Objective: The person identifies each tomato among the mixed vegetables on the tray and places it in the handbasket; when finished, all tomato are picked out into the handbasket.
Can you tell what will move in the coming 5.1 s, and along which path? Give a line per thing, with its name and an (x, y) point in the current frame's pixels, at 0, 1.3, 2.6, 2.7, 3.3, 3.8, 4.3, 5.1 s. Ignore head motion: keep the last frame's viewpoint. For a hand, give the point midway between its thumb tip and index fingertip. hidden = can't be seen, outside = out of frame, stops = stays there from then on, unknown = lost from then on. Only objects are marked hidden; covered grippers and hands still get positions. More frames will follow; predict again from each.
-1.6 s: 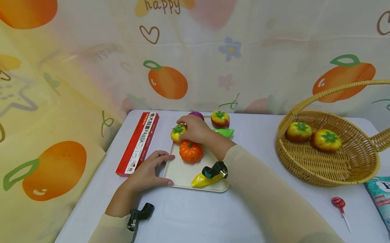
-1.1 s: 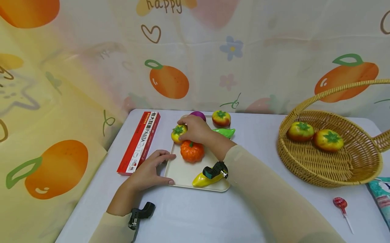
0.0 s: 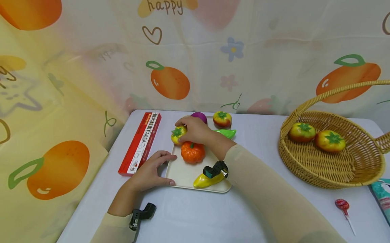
yellow-red tomato with green calyx: (179, 135) (184, 130) (218, 145) (222, 147) (243, 156) (263, 158) (286, 154) (309, 140)
right hand: (173, 133) (179, 126) (214, 141) (218, 143) (238, 152) (258, 154) (281, 150) (303, 135)

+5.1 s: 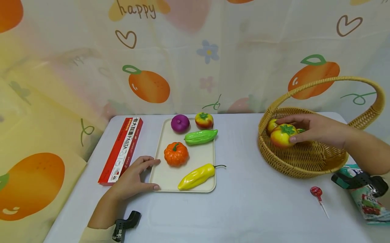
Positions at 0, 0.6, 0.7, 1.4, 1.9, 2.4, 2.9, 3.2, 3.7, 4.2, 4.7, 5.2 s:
yellow-red tomato with green calyx: (283, 136) (280, 136) (279, 137) (277, 146) stops
right hand: (278, 131) (275, 133) (274, 134) (270, 144) (269, 147) (272, 145) (275, 139) (276, 140) (273, 144) (257, 152) (240, 150) (224, 140)

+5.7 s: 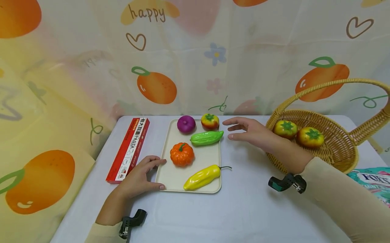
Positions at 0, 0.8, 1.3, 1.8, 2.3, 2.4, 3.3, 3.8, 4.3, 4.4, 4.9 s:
yellow-red tomato with green calyx: (210, 122) (210, 122) (210, 122) (210, 122) (210, 121) (210, 121) (209, 117) (211, 118) (211, 122) (212, 123) (219, 132)
right hand: (221, 131) (214, 120) (213, 116) (210, 116) (208, 119) (208, 119) (208, 115) (209, 117) (210, 120) (211, 121) (218, 130)

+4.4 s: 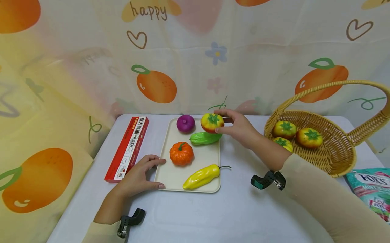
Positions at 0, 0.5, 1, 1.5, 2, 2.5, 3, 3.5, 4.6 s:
yellow-red tomato with green calyx: (212, 123) (219, 132) (235, 143) (251, 151) (268, 152) (290, 152) (305, 147) (311, 148) hidden
right hand: (211, 120) (218, 129) (232, 141) (249, 150) (266, 150) (285, 150) (300, 145) (305, 146) unknown

